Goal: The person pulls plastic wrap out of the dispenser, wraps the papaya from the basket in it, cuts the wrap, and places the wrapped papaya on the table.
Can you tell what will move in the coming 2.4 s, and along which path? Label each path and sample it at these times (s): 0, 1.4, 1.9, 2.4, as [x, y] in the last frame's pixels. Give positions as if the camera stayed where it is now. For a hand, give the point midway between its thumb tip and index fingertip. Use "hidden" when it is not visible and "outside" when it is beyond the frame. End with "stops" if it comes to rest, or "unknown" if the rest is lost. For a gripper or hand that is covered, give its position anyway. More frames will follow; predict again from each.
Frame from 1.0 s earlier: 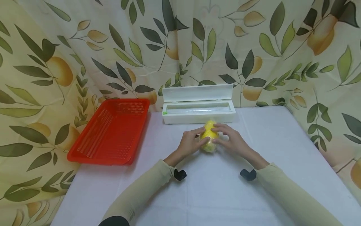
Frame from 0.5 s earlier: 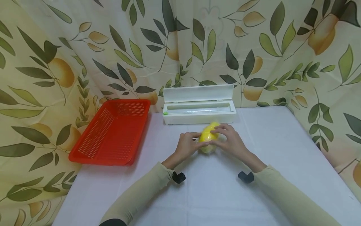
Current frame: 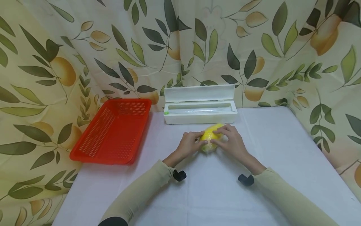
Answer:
right hand: [219, 138] [228, 138] [240, 139] [234, 137]

